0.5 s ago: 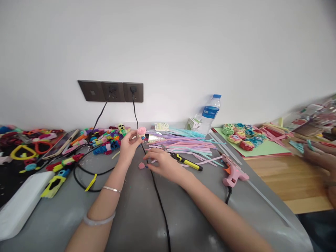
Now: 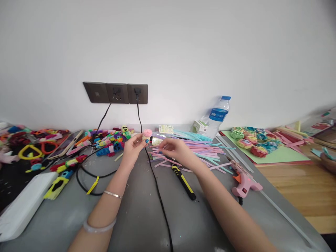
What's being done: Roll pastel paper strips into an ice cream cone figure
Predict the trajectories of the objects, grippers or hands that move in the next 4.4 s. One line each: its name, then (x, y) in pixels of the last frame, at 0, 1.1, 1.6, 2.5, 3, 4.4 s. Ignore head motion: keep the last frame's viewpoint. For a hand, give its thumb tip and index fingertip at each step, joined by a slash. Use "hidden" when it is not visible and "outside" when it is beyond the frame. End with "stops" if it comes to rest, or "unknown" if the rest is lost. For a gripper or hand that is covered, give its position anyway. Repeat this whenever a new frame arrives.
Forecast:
pink and yellow ice cream cone figure: (147, 134) (159, 144) stops
small pink coiled piece: (159, 148) (164, 142) stops
left hand: (149, 140)/(146, 135) (159, 150)/(160, 144) stops
right hand: (158, 152)/(159, 151) (168, 139)/(166, 140) (168, 139)/(166, 140) (167, 140)/(166, 140) stops

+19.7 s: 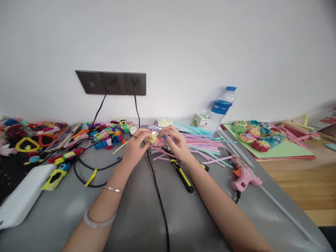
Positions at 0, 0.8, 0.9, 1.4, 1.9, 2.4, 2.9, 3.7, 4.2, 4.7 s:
left hand: (147, 140)/(151, 140) (147, 140)/(152, 139) (147, 140)/(151, 139) (152, 141)/(150, 136) (156, 142)/(156, 137) stops
right hand: (164, 135)/(159, 140) (165, 136)/(159, 137) (169, 132)/(162, 133) (167, 132)/(164, 131) (165, 132)/(164, 132) (164, 133)/(164, 134) (167, 130)/(163, 130) (165, 132)/(163, 133) (177, 123)/(174, 121) (246, 184)/(259, 200)

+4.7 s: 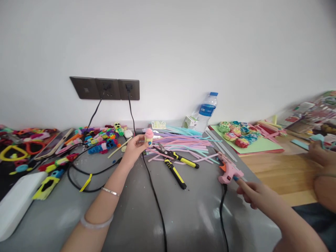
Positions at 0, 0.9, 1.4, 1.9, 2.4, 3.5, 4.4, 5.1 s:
pink hot glue gun: (230, 170) (251, 152) (183, 136) (181, 141) (181, 141) (182, 140) (194, 135) (237, 165)
right hand: (231, 177)/(242, 191) (243, 160)/(236, 167) (182, 145)/(175, 150) (179, 149)/(174, 155) (179, 149)/(174, 154) (181, 149)/(178, 156) (194, 142)/(181, 145) (238, 163)/(233, 174)

